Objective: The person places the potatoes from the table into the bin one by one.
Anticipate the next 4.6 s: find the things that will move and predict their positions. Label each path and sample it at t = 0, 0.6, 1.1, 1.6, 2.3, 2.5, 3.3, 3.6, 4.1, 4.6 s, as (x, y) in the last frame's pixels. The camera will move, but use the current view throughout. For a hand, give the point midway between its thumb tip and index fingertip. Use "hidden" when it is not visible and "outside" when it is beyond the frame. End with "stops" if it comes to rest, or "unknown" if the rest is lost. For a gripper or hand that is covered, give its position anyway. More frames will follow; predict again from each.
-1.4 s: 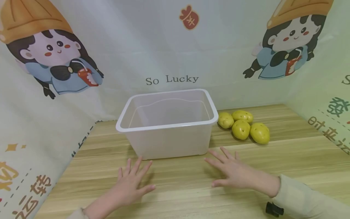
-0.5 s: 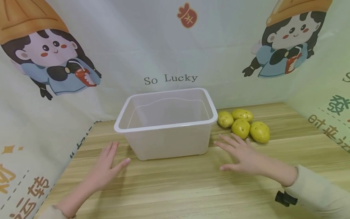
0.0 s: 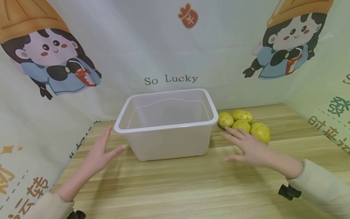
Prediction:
yellow potato: (261, 132) (261, 132) (261, 132) (261, 132) (258, 132) (259, 132) (260, 132) (261, 132) (261, 128) (258, 118)
left hand: (118, 132) (119, 123) (122, 121) stops
right hand: (215, 143) (227, 128) (239, 121) (244, 122) (245, 126) (245, 126) (245, 127) (246, 127) (247, 122) (244, 113)

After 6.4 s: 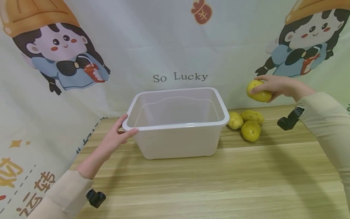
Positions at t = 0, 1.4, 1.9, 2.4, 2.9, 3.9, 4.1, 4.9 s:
yellow potato: (260, 91) (229, 84) (220, 85) (213, 87) (206, 89) (195, 92) (194, 93) (184, 104)
right hand: (242, 86) (214, 81) (206, 82) (199, 84) (193, 86) (182, 91) (181, 91) (176, 90)

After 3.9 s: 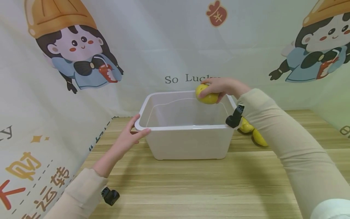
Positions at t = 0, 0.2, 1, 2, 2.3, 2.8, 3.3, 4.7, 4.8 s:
yellow potato: (207, 94) (206, 94) (195, 106) (165, 125) stops
right hand: (194, 92) (193, 92) (188, 92) (202, 85) (213, 85) (229, 92) (237, 100) (247, 120) (247, 121)

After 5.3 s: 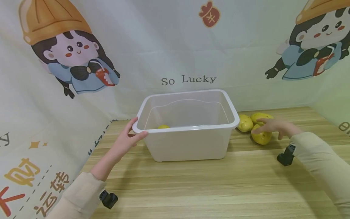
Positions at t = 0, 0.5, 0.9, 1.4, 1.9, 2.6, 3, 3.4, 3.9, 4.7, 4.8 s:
yellow potato: (261, 134) (259, 135) (259, 135) (258, 136) (255, 136) (258, 137) (259, 132) (260, 126) (260, 114) (254, 94) (253, 92)
right hand: (244, 125) (247, 128) (247, 128) (247, 129) (246, 129) (246, 130) (248, 125) (248, 120) (248, 109) (241, 92) (239, 90)

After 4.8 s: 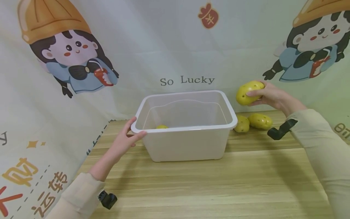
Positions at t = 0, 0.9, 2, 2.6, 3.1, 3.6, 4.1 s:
yellow potato: (250, 93) (234, 82) (210, 84) (203, 87) (199, 91) (197, 93) (163, 126)
right hand: (237, 91) (222, 81) (202, 83) (195, 85) (191, 89) (190, 90) (192, 86)

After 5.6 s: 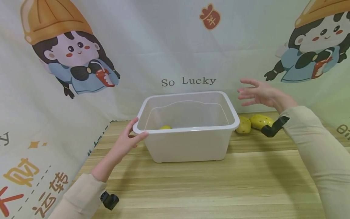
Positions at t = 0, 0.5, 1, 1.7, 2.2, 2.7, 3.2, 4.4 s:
right hand: (231, 87) (234, 95) (235, 102) (237, 109) (235, 115) (233, 119) stops

